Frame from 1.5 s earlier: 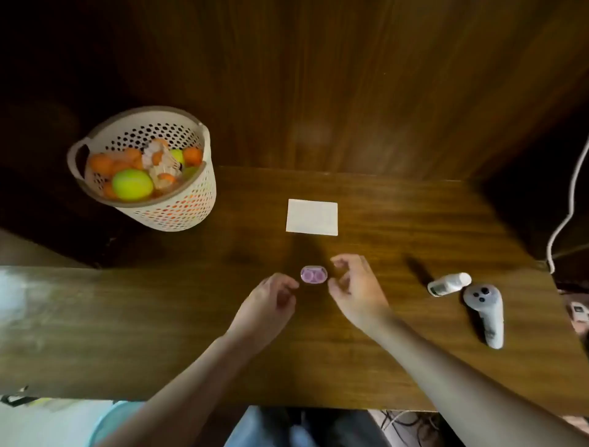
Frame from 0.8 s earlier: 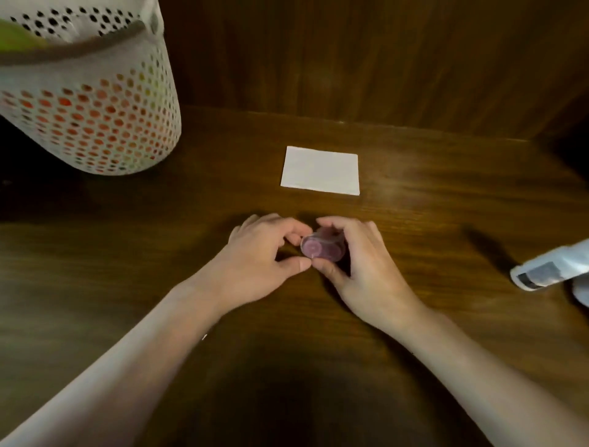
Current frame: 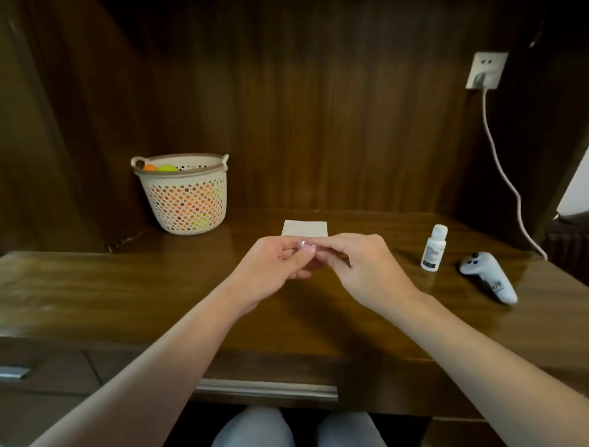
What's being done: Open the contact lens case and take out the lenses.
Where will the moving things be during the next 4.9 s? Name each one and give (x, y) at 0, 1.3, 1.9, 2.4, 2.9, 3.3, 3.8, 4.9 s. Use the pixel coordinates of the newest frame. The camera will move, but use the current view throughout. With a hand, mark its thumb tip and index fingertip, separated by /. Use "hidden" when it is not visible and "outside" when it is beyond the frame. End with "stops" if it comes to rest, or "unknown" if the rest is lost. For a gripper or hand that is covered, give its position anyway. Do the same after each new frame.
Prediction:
clear hinged plastic box: (309, 247) (296, 237) (313, 250) (305, 244) (305, 248) (305, 248) (306, 248) (306, 243)
translucent two-well contact lens case: hidden hidden (311, 254) (305, 248) (304, 250) (311, 230) (332, 248) (333, 249)
pink round cap: hidden hidden (317, 255) (310, 247) (309, 250) hidden hidden (336, 249)
pink round cap: hidden hidden (306, 252) (300, 248) (299, 250) (309, 231) (330, 247) hidden
left hand: (311, 247)/(323, 244) (296, 242)/(306, 239) (307, 256)/(307, 233) (300, 257)/(295, 233) (300, 261)/(298, 234) (300, 259)/(303, 233) (299, 256)/(300, 237) (299, 249)/(302, 239)
right hand: (317, 254)/(305, 236) (304, 243)/(297, 238) (319, 231)/(318, 230) (301, 247)/(306, 247) (302, 254)/(309, 252) (309, 231)/(315, 233) (326, 239)/(334, 248) (307, 248)/(304, 238)

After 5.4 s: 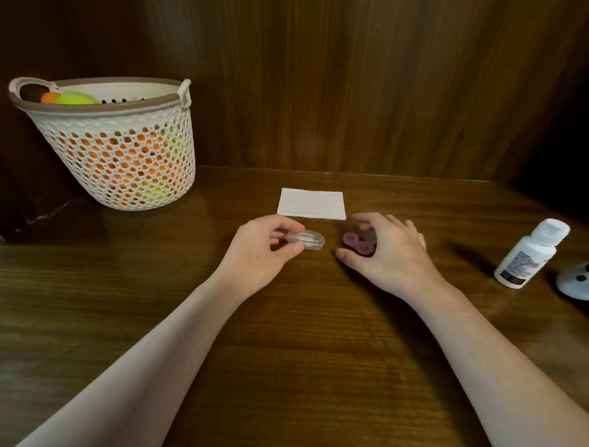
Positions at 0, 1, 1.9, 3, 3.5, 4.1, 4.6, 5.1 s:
translucent two-well contact lens case: (359, 246) (322, 316) stops
pink round cap: (365, 247) (331, 312) (331, 313) (328, 313) (329, 313) (330, 316) stops
pink round cap: (351, 239) (310, 310) stops
left hand: (297, 244)/(303, 225) (320, 316)/(324, 291) (312, 315)/(324, 299) stops
right hand: (332, 246)/(351, 212) (319, 317)/(322, 279) (318, 320)/(326, 311) (315, 319)/(321, 280) (323, 312)/(325, 279) (320, 317)/(327, 273) (320, 320)/(327, 275) (316, 322)/(325, 277)

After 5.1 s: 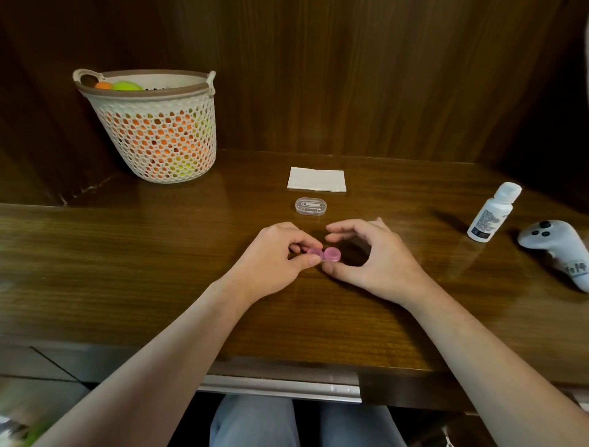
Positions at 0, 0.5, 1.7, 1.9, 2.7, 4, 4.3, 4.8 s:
pink round cap: (332, 253) (332, 253) (374, 243) hidden hidden hidden hidden hidden
left hand: (317, 255)/(326, 243) (318, 256)/(326, 243) (317, 255)/(325, 244) (318, 255)/(326, 243) (317, 252)/(326, 241) (319, 254)/(321, 225) (319, 255)/(318, 232) (321, 255)/(326, 242)
right hand: (322, 257)/(329, 226) (324, 257)/(329, 230) (345, 244)/(344, 222) (327, 259)/(326, 230) (325, 261)/(323, 241) (324, 262)/(324, 244) stops

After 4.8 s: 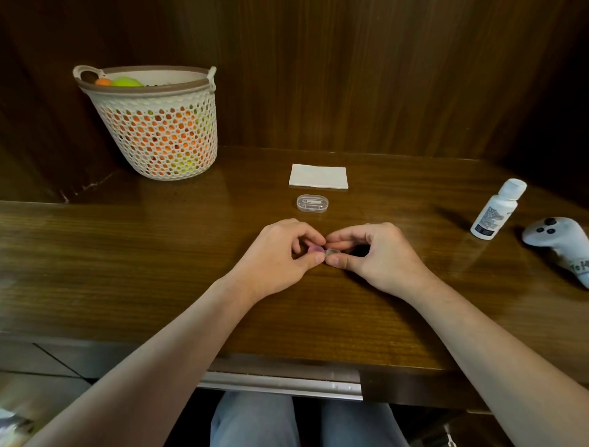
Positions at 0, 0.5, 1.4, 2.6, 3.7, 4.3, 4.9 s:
pink round cap: (316, 250) (316, 250) (316, 250) (316, 250) (316, 250) (316, 250) (293, 224)
left hand: (322, 253)/(328, 239) (323, 251)/(325, 244) (324, 252)/(319, 247) (321, 256)/(317, 218) (321, 256)/(319, 216) (323, 253)/(320, 217) (299, 227)/(303, 209)

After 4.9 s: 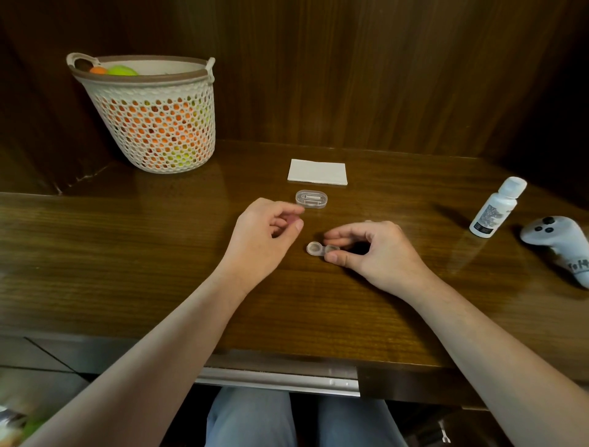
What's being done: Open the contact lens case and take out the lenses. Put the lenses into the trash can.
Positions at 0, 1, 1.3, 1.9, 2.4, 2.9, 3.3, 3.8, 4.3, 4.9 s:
translucent two-well contact lens case: (323, 250) (322, 249) (316, 248) (62, 345) outside outside outside hidden hidden hidden
left hand: (298, 222)/(302, 204) (295, 244)/(299, 220) (297, 254)/(295, 222) (37, 376)/(34, 339) outside outside outside outside outside outside
right hand: (325, 256)/(322, 235) (324, 256)/(321, 230) (320, 253)/(315, 230) (59, 368)/(36, 320) outside outside outside outside outside outside

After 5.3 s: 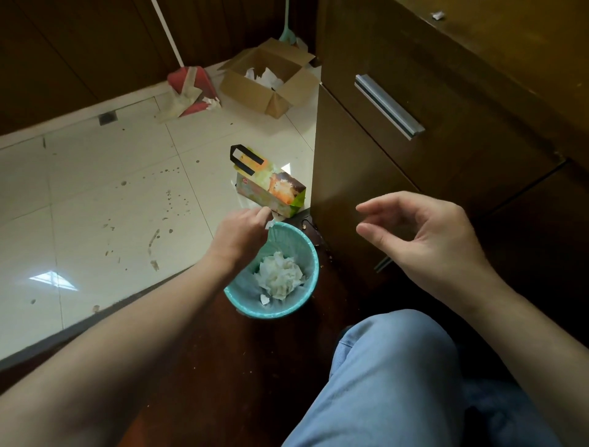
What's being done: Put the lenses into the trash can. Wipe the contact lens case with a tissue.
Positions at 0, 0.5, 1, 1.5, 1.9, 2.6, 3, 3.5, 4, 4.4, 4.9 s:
translucent two-well contact lens case: (270, 223) (255, 255) (296, 201) hidden hidden hidden hidden hidden hidden hidden hidden
left hand: (260, 227)/(262, 223) (255, 258)/(252, 252) (290, 209)/(293, 191) unknown
right hand: (363, 230)/(363, 209) (325, 237)/(329, 201) (362, 228)/(368, 165) unknown

